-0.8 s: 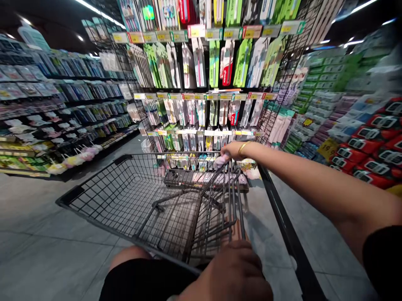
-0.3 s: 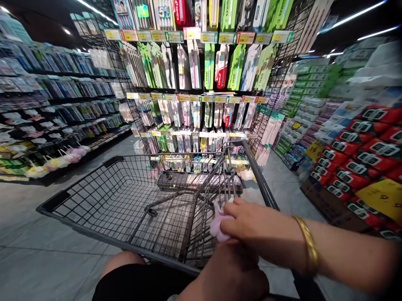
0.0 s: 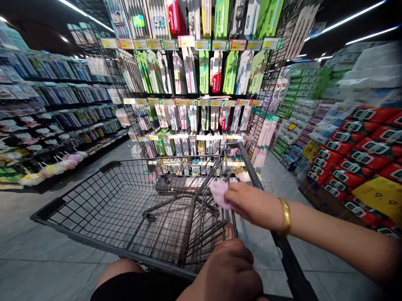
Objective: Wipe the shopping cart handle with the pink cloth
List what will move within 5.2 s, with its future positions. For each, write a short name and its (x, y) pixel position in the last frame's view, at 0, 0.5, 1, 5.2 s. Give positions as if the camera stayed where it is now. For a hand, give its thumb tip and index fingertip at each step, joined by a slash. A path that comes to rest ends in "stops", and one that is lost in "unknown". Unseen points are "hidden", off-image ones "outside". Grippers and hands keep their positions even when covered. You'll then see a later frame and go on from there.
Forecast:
pink cloth: (220, 193) (228, 189) (217, 188) (211, 233)
dark wire shopping cart: (166, 214) (166, 215) (162, 216) (151, 209)
left hand: outside/(248, 296) (258, 291)/(260, 273) (216, 227)/(216, 205) (179, 213)/(177, 193)
right hand: (234, 205)/(230, 207) (239, 193)/(237, 193) (219, 184)/(215, 183) (221, 225)/(220, 230)

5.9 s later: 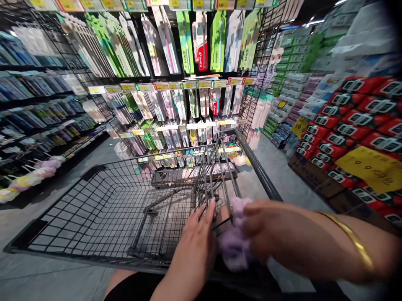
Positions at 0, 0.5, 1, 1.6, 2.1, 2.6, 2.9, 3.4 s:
pink cloth: (236, 237) (255, 177) (251, 163) (234, 134) (230, 157) (224, 197) (218, 237) (282, 225)
dark wire shopping cart: (160, 217) (170, 207) (179, 204) (176, 204) (170, 207) (165, 206) (161, 206) (166, 205)
left hand: (209, 234)/(213, 204) (218, 232)/(232, 204) (218, 225)/(231, 197) (220, 224)/(233, 198) (222, 229)/(235, 202) (206, 230)/(209, 220) (207, 223)/(207, 222) (206, 218)/(207, 214)
right hand: (247, 231)/(251, 239) (276, 189)/(273, 199) (268, 169)/(258, 170) (244, 137)/(235, 134) unknown

